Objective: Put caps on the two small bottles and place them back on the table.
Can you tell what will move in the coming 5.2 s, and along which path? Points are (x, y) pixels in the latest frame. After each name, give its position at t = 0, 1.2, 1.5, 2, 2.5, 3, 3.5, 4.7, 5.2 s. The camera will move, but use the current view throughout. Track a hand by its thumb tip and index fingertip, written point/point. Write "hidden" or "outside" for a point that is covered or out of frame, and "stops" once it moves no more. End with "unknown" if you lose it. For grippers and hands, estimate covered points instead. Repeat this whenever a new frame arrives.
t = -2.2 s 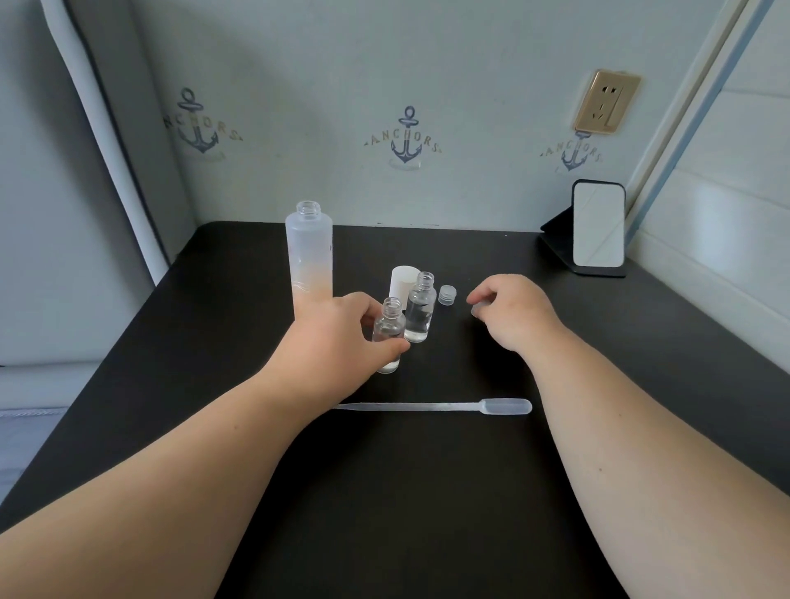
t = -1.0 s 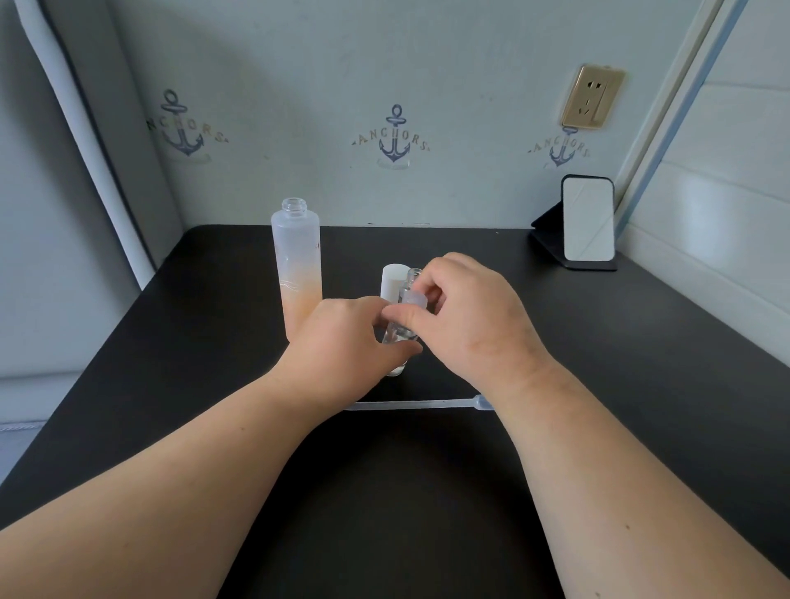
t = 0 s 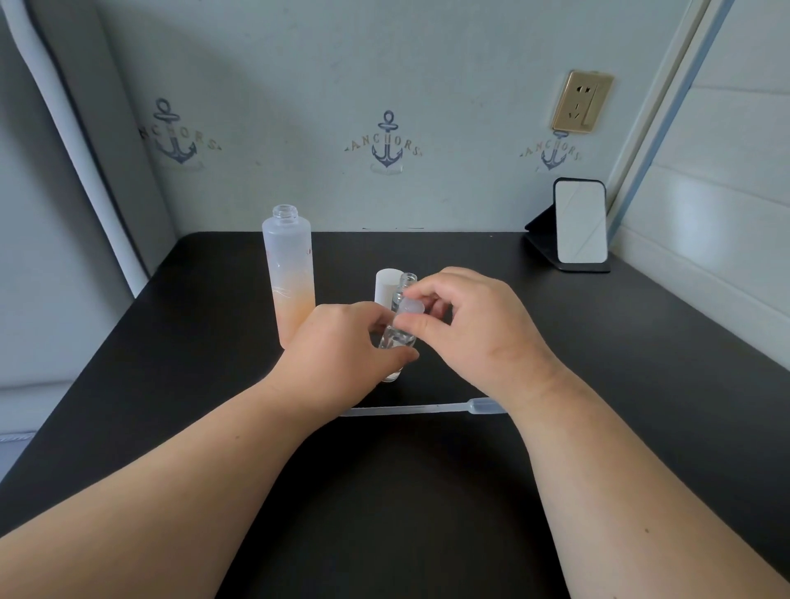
small clear bottle: (396, 341) (401, 342) (435, 341) (466, 318) (461, 323) stops
small clear bottle: (405, 293) (405, 293) (405, 293) (405, 293) (405, 293) (411, 288) (408, 290) (417, 313) (413, 324)
small translucent cap: (411, 308) (416, 313) (450, 301) (475, 282) stops
left hand: (414, 344)/(398, 334) (420, 345)/(405, 328) (414, 325)/(389, 300) (393, 320)/(371, 293) (408, 327)/(373, 300) (412, 319)/(383, 288) (417, 317)/(401, 296) (426, 333)/(423, 314) (419, 340)/(423, 326)
right hand: (399, 313)/(406, 295) (405, 311)/(402, 305) (438, 300)/(434, 297) (465, 277)/(469, 281) (494, 267)/(473, 270) (447, 298)/(430, 291) (441, 305)/(432, 291) (434, 289)/(425, 270) (419, 297)/(436, 288)

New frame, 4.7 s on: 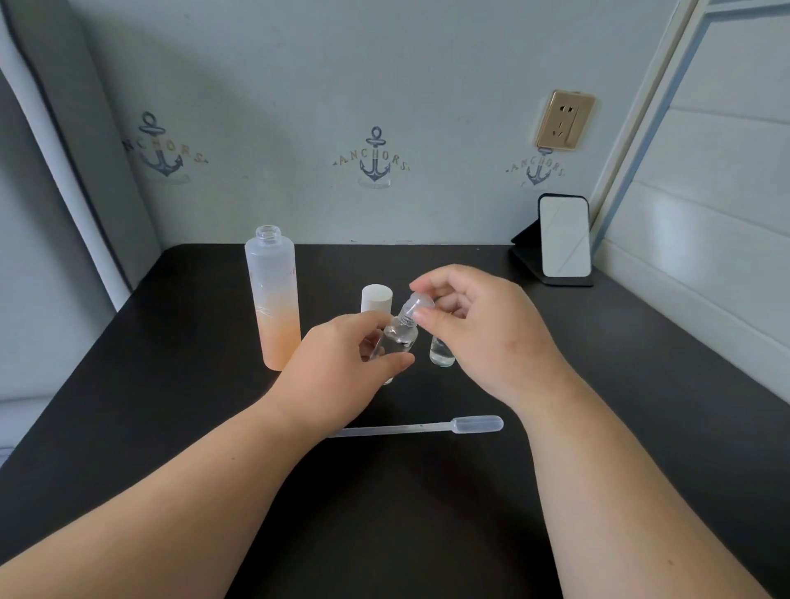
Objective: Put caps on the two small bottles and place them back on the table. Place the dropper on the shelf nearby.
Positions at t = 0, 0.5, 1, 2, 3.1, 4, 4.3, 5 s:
small translucent cap: (418, 305) (418, 319) (409, 324) (411, 322) (387, 306) stops
plastic dropper: (416, 427) (416, 427) (416, 427) (416, 427) (416, 427) (434, 390) (469, 390) outside
left hand: (409, 351)/(407, 333) (402, 358)/(406, 345) (399, 359)/(403, 349) (401, 358)/(395, 361) (396, 355)/(361, 324) (297, 387)/(309, 402) (330, 391)/(350, 392) (653, 355)/(670, 373)
right hand: (417, 309)/(408, 291) (402, 317)/(419, 307) (419, 319)/(407, 298) (406, 324)/(401, 299) (423, 396)/(423, 386) (489, 419)/(478, 429) (513, 423)/(511, 439) outside

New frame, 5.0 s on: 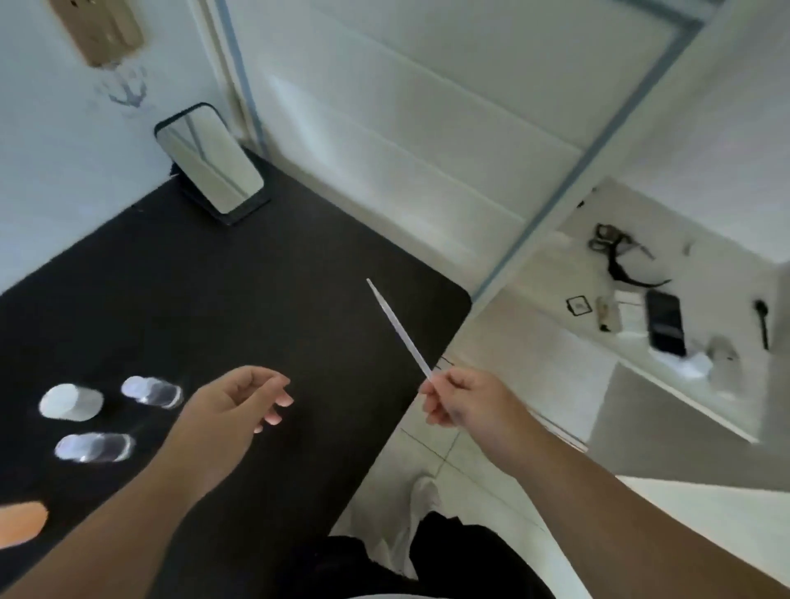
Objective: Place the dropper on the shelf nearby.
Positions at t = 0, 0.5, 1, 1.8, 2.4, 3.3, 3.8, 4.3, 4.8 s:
plastic dropper: (407, 342) (742, 417) outside outside outside outside outside outside outside
left hand: (279, 382)/(290, 389) (564, 338)/(585, 350) (788, 406)/outside outside outside outside outside outside outside
right hand: (433, 379)/(419, 394) (729, 449)/(716, 454) outside outside outside outside outside outside outside

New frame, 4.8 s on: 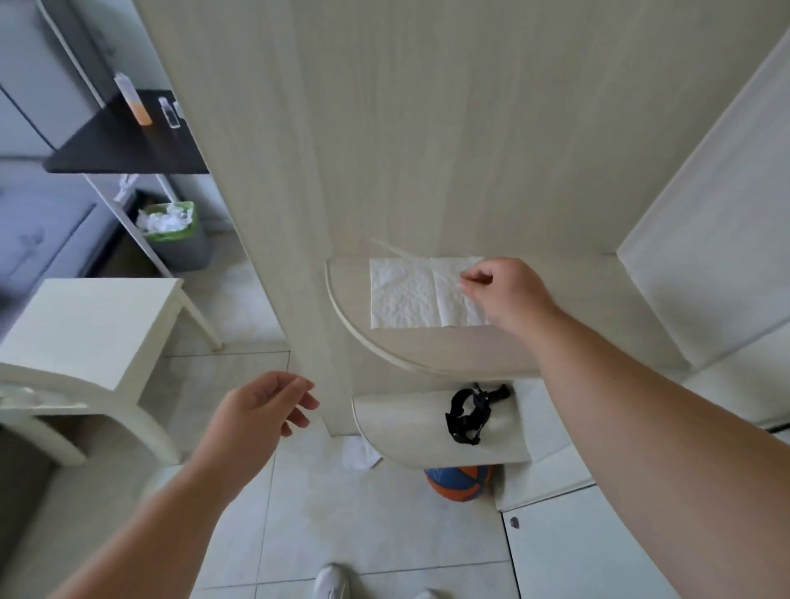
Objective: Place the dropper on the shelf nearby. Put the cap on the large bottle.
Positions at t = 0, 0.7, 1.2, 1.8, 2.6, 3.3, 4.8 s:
plastic dropper: (432, 266) (419, 279) (409, 288) hidden hidden hidden hidden
left hand: (298, 384)/(315, 387) (271, 380)/(289, 386) (115, 427)/(130, 424) outside (66, 217)/(75, 218) (77, 148)/(84, 148) (128, 105)/(128, 98)
right hand: (458, 281)/(457, 281) (431, 287)/(427, 277) (281, 354)/(267, 357) (148, 357)/(125, 359) (182, 221)/(172, 225) (183, 146)/(175, 146) (166, 103)/(168, 101)

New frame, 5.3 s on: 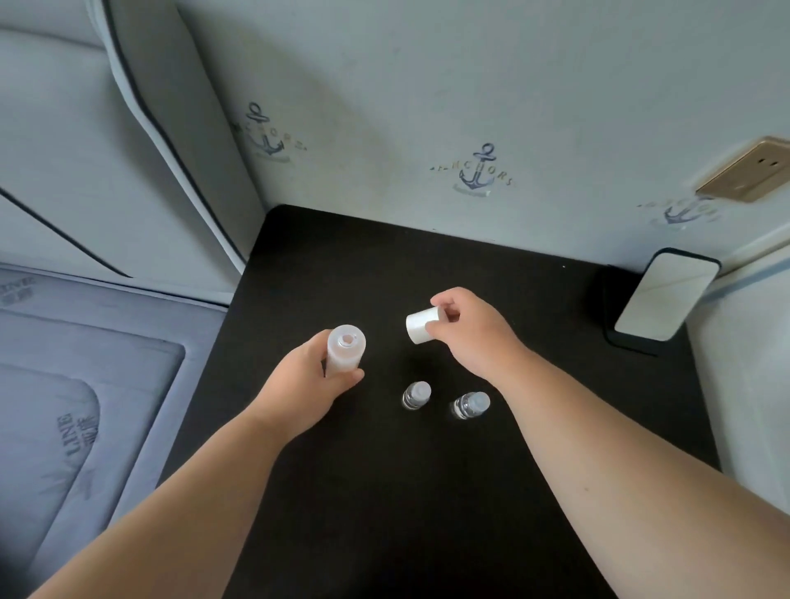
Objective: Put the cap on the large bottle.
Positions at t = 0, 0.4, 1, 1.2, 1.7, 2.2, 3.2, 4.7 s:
large frosted orange bottle: (343, 354) (377, 348) (398, 363) (400, 363) (403, 354) (419, 353) (419, 349) (375, 354)
large white cap: (425, 325) (449, 313) (453, 328) (452, 331) (454, 312) (467, 308) (470, 305) (375, 330)
left hand: (360, 372)/(352, 352) (394, 368)/(384, 349) (408, 391)/(403, 365) (413, 390)/(405, 364) (422, 378)/(409, 358) (434, 379)/(420, 362) (437, 376)/(424, 363) (389, 361)/(378, 360)
right hand: (432, 321)/(431, 299) (465, 310)/(452, 281) (462, 325)/(441, 290) (446, 308)/(458, 316) (444, 307)/(427, 281) (438, 274)/(450, 285) (451, 294)/(460, 270) (517, 366)/(507, 356)

